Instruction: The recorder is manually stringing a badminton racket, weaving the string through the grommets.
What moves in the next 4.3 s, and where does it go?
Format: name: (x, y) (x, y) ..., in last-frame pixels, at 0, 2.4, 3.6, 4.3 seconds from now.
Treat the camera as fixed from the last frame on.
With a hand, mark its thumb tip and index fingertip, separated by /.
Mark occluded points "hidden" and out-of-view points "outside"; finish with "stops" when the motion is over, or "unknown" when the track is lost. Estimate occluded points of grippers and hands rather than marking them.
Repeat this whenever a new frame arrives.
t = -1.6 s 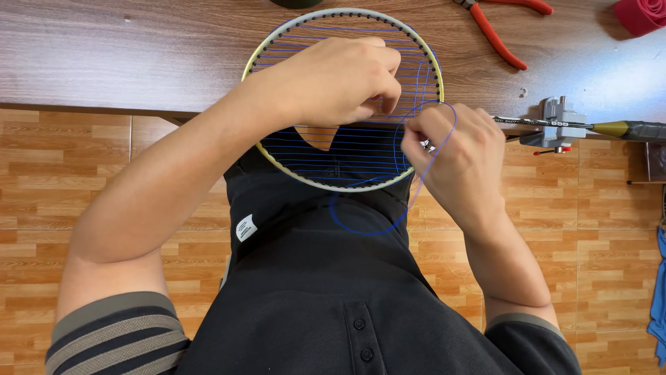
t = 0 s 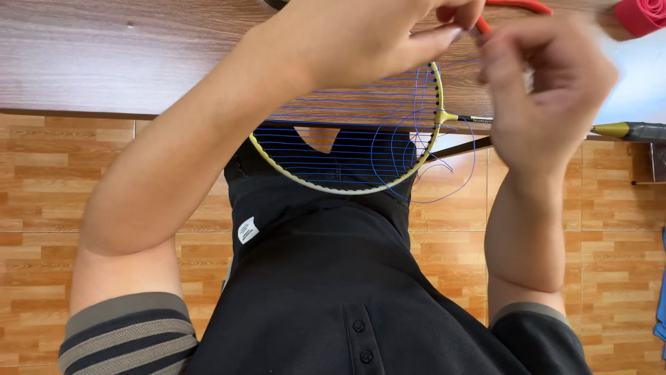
right hand: (507, 42)/(502, 46) (462, 57)/(463, 63) (458, 72)/(459, 80) (432, 92)/(434, 98)

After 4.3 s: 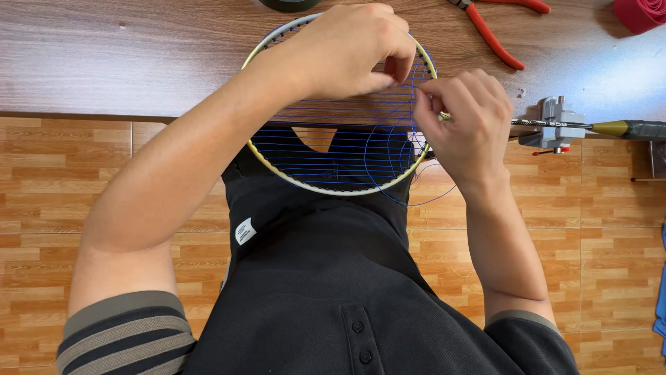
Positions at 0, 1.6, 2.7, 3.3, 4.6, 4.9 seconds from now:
blue racket string: (404, 123) (400, 112) (403, 112) (408, 100) (395, 110) (392, 109)
left hand: (390, 87)/(391, 77) (433, 28)/(430, 23) (471, 17)/(453, 15) (421, 67)/(416, 52) (392, 74)/(396, 76) (386, 78)/(394, 78)
right hand: (428, 91)/(430, 97) (467, 25)/(458, 26) outside/(556, 0) outside/(607, 18) (417, 96)/(422, 98) (408, 98)/(415, 100)

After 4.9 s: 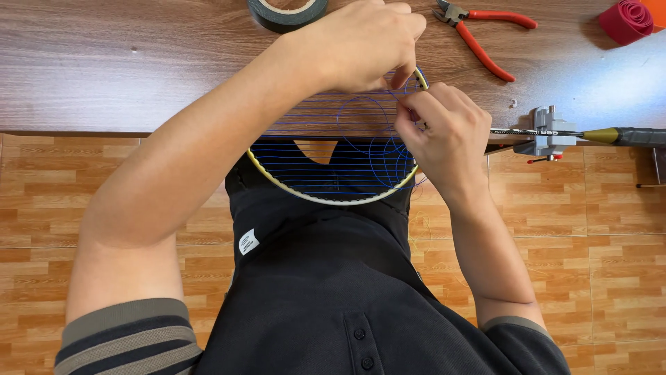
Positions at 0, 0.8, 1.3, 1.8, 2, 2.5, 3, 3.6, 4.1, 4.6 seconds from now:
blue racket string: (387, 117) (395, 105) (400, 113) stops
left hand: (381, 86)/(388, 86) (444, 13)/(431, 23) (424, 83)/(421, 72) (422, 63)/(413, 52) (418, 63)/(412, 52) (410, 58)/(412, 35) (403, 57)/(408, 43) (388, 68)/(397, 63) (391, 66)/(403, 60) (392, 71)/(404, 64)
right hand: (402, 105)/(409, 107) (455, 27)/(446, 30) outside/(596, 5) (624, 10)/(593, 3) (595, 21)/(578, 9) (430, 87)/(436, 88) (417, 90)/(420, 89) (419, 94)/(427, 97) (421, 96)/(428, 101) (421, 96)/(428, 103)

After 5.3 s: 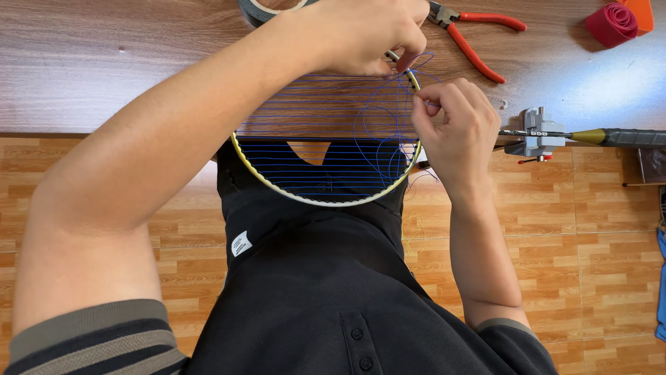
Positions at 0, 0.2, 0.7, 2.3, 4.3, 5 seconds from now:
left hand: (384, 74)/(394, 69) (388, 77)/(394, 63) (386, 77)/(390, 65) (416, 48)/(405, 39) (379, 59)/(378, 46) (376, 59)/(376, 49)
right hand: (418, 98)/(424, 104) (417, 93)/(423, 96) (414, 97)/(419, 98) (579, 2)/(565, 9) outside/(660, 26) (419, 68)/(421, 74)

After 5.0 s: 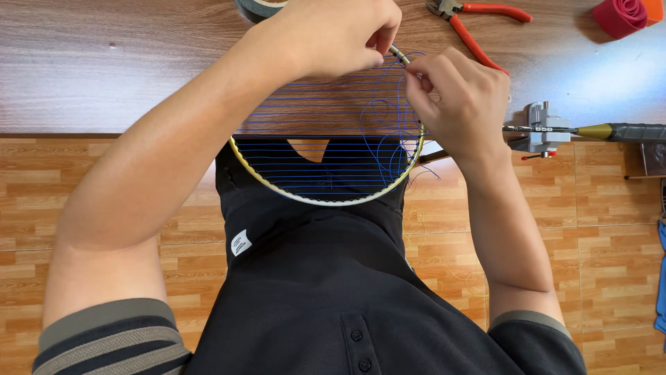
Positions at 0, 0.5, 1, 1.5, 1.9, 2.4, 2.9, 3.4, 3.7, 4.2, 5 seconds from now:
left hand: (376, 59)/(376, 48) (378, 55)/(380, 45) (383, 56)/(385, 39) (382, 49)/(387, 41) (380, 47)/(388, 43) (381, 49)/(389, 42) (385, 43)/(390, 43) (378, 62)/(390, 50) (382, 68)/(393, 50) (384, 68)/(391, 57) (376, 55)/(394, 49)
right hand: (419, 68)/(421, 75) (404, 81)/(407, 88) (406, 82)/(407, 88) (406, 80)/(408, 83) (406, 81)/(411, 82) (405, 79)/(409, 81) (402, 75)/(407, 79) (404, 68)/(414, 71) (400, 72)/(410, 74) (408, 69)/(417, 79) (401, 75)/(412, 82)

